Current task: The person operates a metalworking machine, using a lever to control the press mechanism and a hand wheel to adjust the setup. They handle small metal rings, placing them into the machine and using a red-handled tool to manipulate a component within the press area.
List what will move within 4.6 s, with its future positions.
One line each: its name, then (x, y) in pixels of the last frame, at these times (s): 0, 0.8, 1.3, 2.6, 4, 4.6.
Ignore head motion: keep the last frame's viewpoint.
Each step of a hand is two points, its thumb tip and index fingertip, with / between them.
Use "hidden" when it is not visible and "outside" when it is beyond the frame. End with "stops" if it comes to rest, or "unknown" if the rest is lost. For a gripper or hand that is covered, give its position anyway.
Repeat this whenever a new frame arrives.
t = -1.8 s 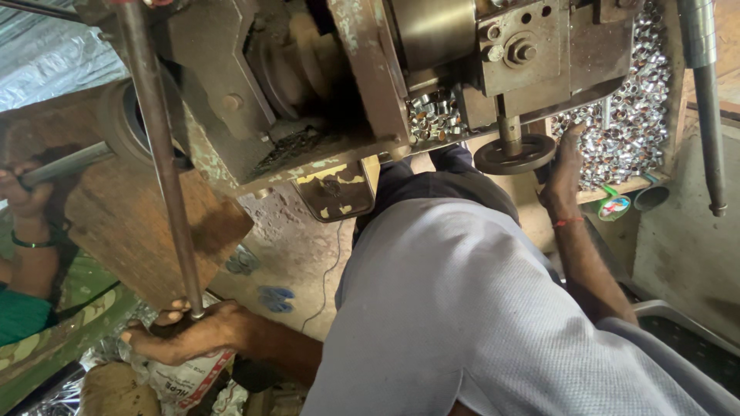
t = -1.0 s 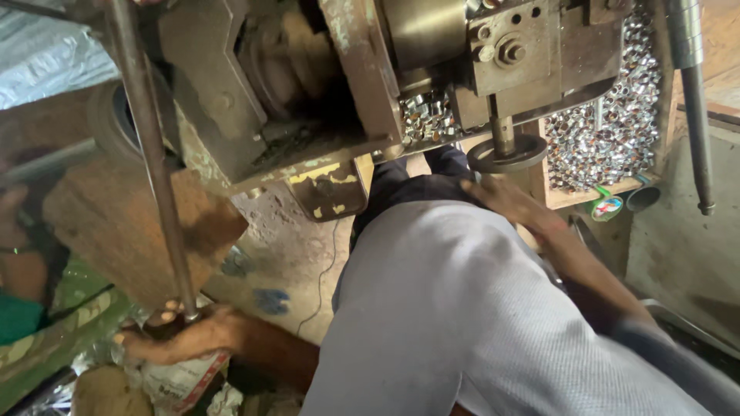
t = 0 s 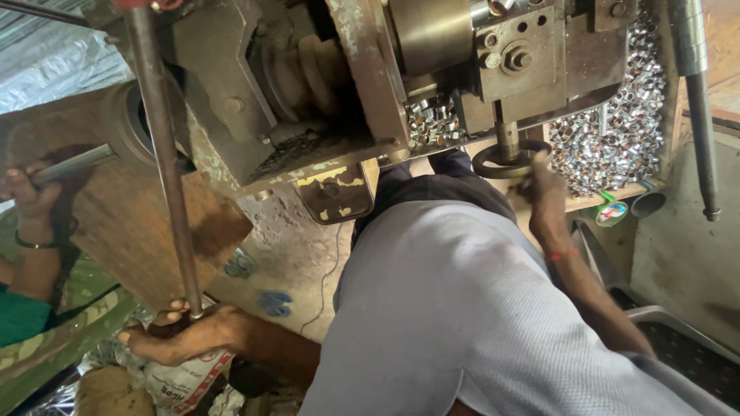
left hand: (124, 339)/(135, 319) (123, 338)/(137, 318) (125, 340)/(132, 320) (127, 338)/(137, 310) (187, 325)/(151, 329) (125, 334)/(142, 318)
right hand: (534, 157)/(517, 161) (575, 144)/(543, 154) (535, 182)/(524, 194) (576, 136)/(532, 142) (495, 166)/(493, 160) (507, 164)/(503, 155)

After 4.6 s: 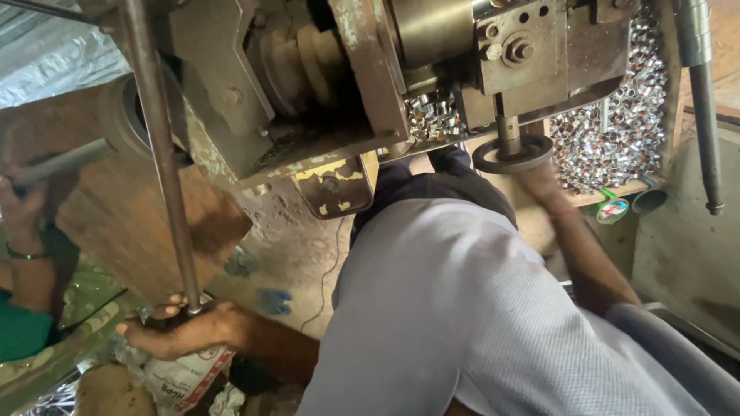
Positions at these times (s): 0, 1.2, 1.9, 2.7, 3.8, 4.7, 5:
left hand: (121, 332)/(139, 316) (127, 333)/(144, 308) (140, 328)/(148, 311) (117, 330)/(143, 312) (124, 333)/(140, 310) (119, 341)/(138, 322) (115, 339)/(143, 328)
right hand: (506, 161)/(502, 152) (544, 150)/(521, 167) (498, 157)/(492, 148) (510, 166)/(499, 181) (476, 179)/(485, 191) (476, 180)/(475, 174) (501, 162)/(500, 153)

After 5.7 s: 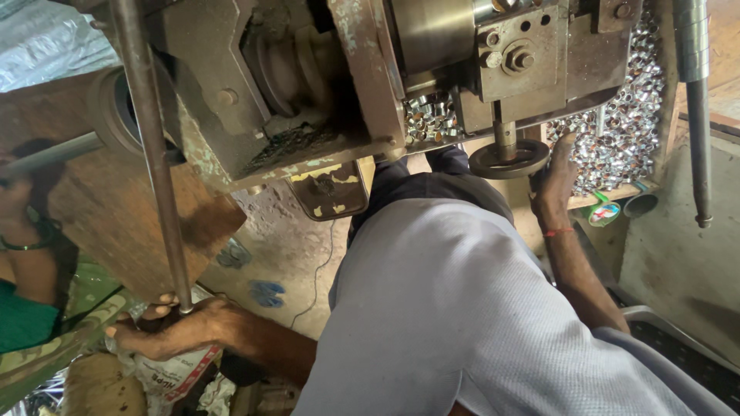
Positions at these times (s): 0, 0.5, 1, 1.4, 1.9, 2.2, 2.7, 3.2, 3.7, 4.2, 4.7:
left hand: (109, 336)/(126, 310) (113, 338)/(123, 311) (115, 336)/(121, 315) (117, 343)/(116, 316) (105, 335)/(130, 321) (106, 338)/(126, 317) (108, 339)/(124, 313) (109, 337)/(124, 314) (126, 337)/(140, 315) (101, 333)/(131, 324) (109, 332)/(125, 311)
right hand: (573, 137)/(529, 152) (508, 170)/(506, 169) (480, 192)/(478, 193) (476, 167)/(482, 166) (475, 181)/(473, 192) (566, 144)/(524, 149) (576, 134)/(541, 160) (505, 155)/(501, 148) (513, 166)/(511, 151) (511, 161)/(515, 148) (573, 138)/(528, 150)

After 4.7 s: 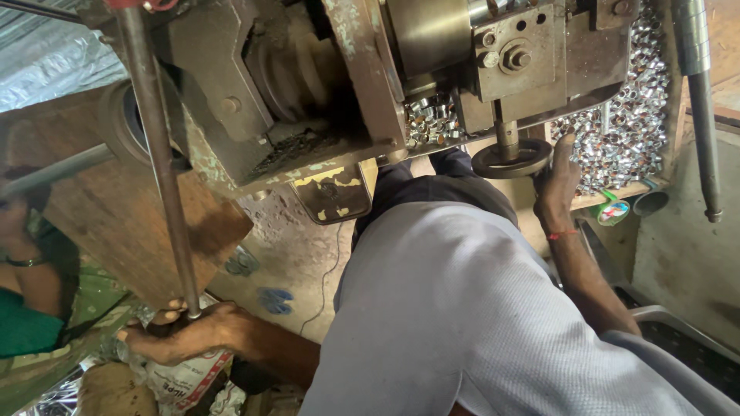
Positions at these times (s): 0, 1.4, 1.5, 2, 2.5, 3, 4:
left hand: (119, 338)/(134, 318) (135, 345)/(153, 320) (149, 336)/(142, 320) (114, 341)/(137, 327) (112, 343)/(136, 322) (115, 346)/(133, 320) (117, 343)/(138, 323)
right hand: (574, 137)/(530, 150) (514, 164)/(504, 158) (504, 167)/(501, 154) (480, 174)/(479, 164) (573, 136)/(531, 152) (553, 143)/(530, 173) (504, 171)/(500, 165)

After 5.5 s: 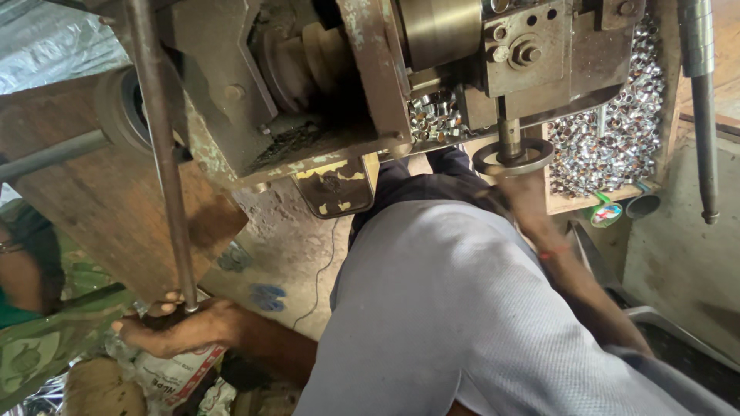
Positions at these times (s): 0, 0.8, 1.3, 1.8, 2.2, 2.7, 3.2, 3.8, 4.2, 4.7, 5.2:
left hand: (115, 331)/(140, 315) (145, 332)/(154, 314) (107, 336)/(130, 318) (113, 336)/(131, 315) (110, 336)/(132, 317) (111, 338)/(127, 317) (158, 334)/(129, 328) (112, 347)/(144, 329) (115, 342)/(147, 328) (112, 340)/(140, 325) (115, 337)/(135, 322)
right hand: (501, 167)/(492, 182) (499, 164)/(490, 156) (480, 174)/(480, 165) (575, 132)/(534, 151) (577, 134)/(527, 146) (507, 163)/(507, 163) (506, 166)/(495, 159) (474, 178)/(478, 172) (570, 140)/(527, 151) (576, 130)/(523, 145) (520, 162)/(514, 159)

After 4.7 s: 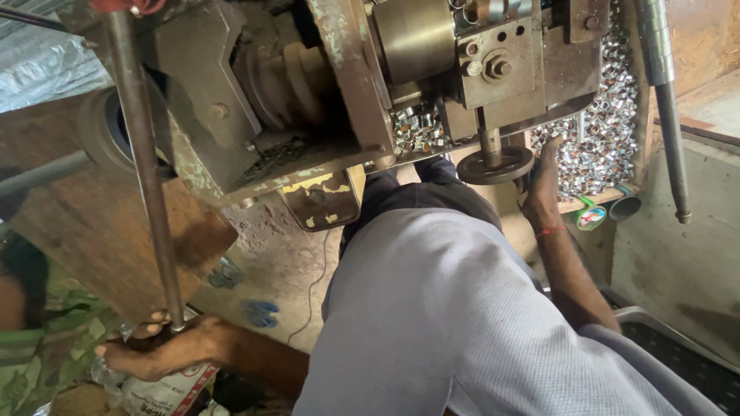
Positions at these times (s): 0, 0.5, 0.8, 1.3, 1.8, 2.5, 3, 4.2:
long steel lever: (146, 166) (149, 166) (150, 168) (155, 166) (155, 171) (146, 170) (143, 166) (171, 178)
left hand: (100, 353)/(129, 338) (102, 351)/(123, 335) (110, 357)/(122, 334) (104, 354)/(121, 331) (99, 353)/(121, 332) (100, 352)/(122, 332) (105, 350)/(116, 332) (148, 357)/(160, 333)
right hand: (558, 140)/(509, 154) (507, 171)/(502, 168) (462, 186)/(464, 183) (486, 192)/(480, 199) (515, 168)/(503, 188) (557, 141)/(529, 169) (478, 174)/(473, 166) (501, 207)/(493, 201)

